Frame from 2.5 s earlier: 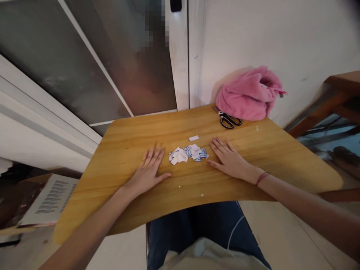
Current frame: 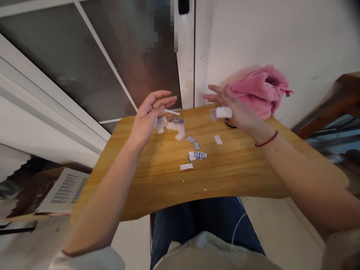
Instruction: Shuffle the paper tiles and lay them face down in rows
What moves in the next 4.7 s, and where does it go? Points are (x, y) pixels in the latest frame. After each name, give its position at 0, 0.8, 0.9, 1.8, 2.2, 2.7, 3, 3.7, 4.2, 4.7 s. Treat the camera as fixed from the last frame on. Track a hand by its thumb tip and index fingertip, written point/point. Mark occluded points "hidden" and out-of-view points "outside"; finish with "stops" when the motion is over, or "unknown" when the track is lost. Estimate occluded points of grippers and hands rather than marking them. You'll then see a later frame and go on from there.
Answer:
pile of paper tiles: (181, 133) (190, 148) (187, 146) (190, 153) (189, 155) (191, 154) (192, 154) (192, 154) (191, 154) (195, 155)
left hand: (167, 106)/(172, 94) (186, 154)/(180, 128) (189, 146)/(184, 131) (183, 154)/(179, 143) (184, 163)/(176, 145) (184, 156)/(181, 145) (192, 166)/(185, 151) (194, 164)/(191, 154) (195, 163)/(191, 148) (196, 163)/(196, 157)
right hand: (220, 92)/(207, 88) (191, 161)/(191, 136) (186, 157)/(186, 133) (200, 149)/(198, 137) (212, 151)/(208, 143) (200, 145)/(200, 139) (194, 147)/(193, 147) (198, 138)/(194, 142) (194, 144)/(188, 148) (200, 141)/(194, 149)

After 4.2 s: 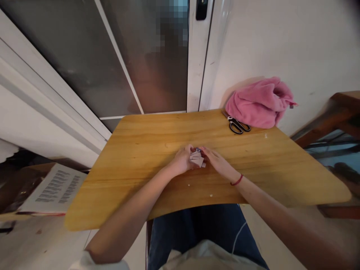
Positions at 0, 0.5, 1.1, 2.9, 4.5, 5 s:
pile of paper tiles: (197, 157) (201, 159) (198, 152) hidden (203, 153) (190, 149)
left hand: (200, 167)/(197, 151) (201, 167)/(201, 161) (206, 164)/(200, 148) (155, 132)/(150, 132) (215, 194)/(224, 167) (180, 142)/(173, 131)
right hand: (201, 147)/(194, 151) (209, 144)/(200, 152) (192, 158)/(193, 151) unknown

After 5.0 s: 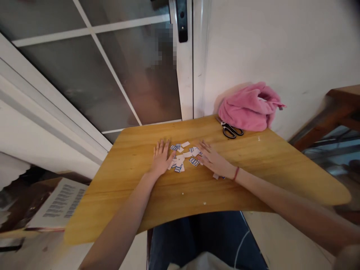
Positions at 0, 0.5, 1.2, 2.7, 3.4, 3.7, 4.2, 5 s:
pile of paper tiles: (184, 157) (189, 163) (191, 153) (188, 151) stops
blue-striped paper tile: hidden hidden hidden (201, 143) (203, 143) (199, 134) (197, 128) (198, 129)
blue-striped paper tile: hidden hidden hidden (180, 150) (171, 149) (172, 140) (186, 134) (192, 132)
left hand: (174, 151)/(168, 140) (184, 140)/(184, 135) (194, 156)/(190, 142) (178, 146)/(179, 148) (169, 146)/(169, 143) (180, 152)/(176, 142) (183, 139)/(186, 134) (177, 139)/(180, 140)
right hand: (197, 158)/(195, 144) (187, 146)/(183, 139) (191, 139)/(186, 133) (199, 141)/(195, 147) (209, 141)/(205, 137) (201, 147)/(198, 137) (199, 137)/(197, 132) (192, 140)/(190, 135)

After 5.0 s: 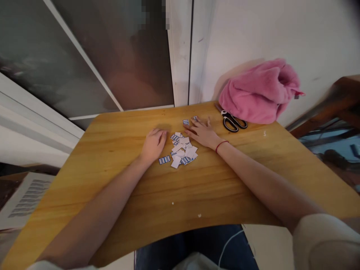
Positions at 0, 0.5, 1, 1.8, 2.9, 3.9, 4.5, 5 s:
left hand: (166, 132)/(170, 132) (173, 141)/(176, 141) (173, 140)/(176, 136) (175, 142)/(177, 137) (167, 136)/(169, 123) (173, 139)/(171, 129) (175, 141)/(173, 130) (173, 139)/(171, 129)
right hand: (185, 132)/(183, 125) (188, 129)/(185, 125) (182, 138)/(176, 132) (183, 136)/(179, 129) (182, 137)/(175, 127) (177, 140)/(173, 128) (187, 135)/(181, 128) (194, 131)/(190, 121)

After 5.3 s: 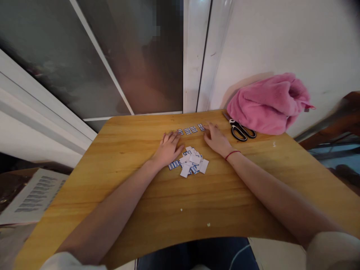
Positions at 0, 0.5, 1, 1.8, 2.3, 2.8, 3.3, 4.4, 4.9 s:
blue-striped paper tile: hidden hidden hidden (194, 149) (204, 137) stops
left hand: (183, 146)/(182, 135) (178, 148)/(186, 146) (178, 151)/(190, 154) (183, 152)/(192, 146) (182, 152)/(192, 146) (182, 152)/(192, 147) (182, 152)/(192, 146) (185, 160)/(196, 159) (186, 160)/(195, 161)
right hand: (205, 134)/(203, 122) (202, 150)/(195, 143) (197, 152)/(192, 146) (199, 153)/(195, 151) (207, 143)/(204, 133) (204, 147)/(202, 139) (205, 147)/(199, 143) (206, 149)/(199, 152) (204, 151)/(202, 150)

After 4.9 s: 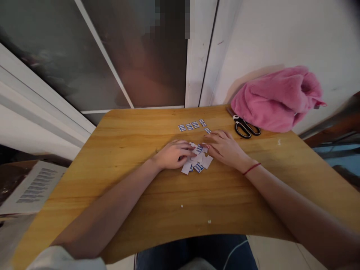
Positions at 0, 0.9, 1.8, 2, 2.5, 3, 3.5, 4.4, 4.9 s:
blue-striped paper tile: (199, 149) (200, 142) (201, 138) (200, 135) stops
left hand: (187, 156)/(196, 157) (187, 155)/(196, 157) (187, 154)/(196, 156) (188, 155)/(196, 156) (188, 154)/(197, 156) (186, 155)/(196, 155) (184, 147)/(192, 143) (183, 150)/(193, 147) (180, 134)/(181, 126)
right hand: (207, 147)/(204, 146) (204, 150)/(200, 147) (203, 149)/(201, 143) (202, 149)/(201, 140) (201, 149)/(200, 138) (208, 145)/(204, 132) (201, 154)/(192, 143) (204, 154)/(195, 151) (209, 133)/(206, 125)

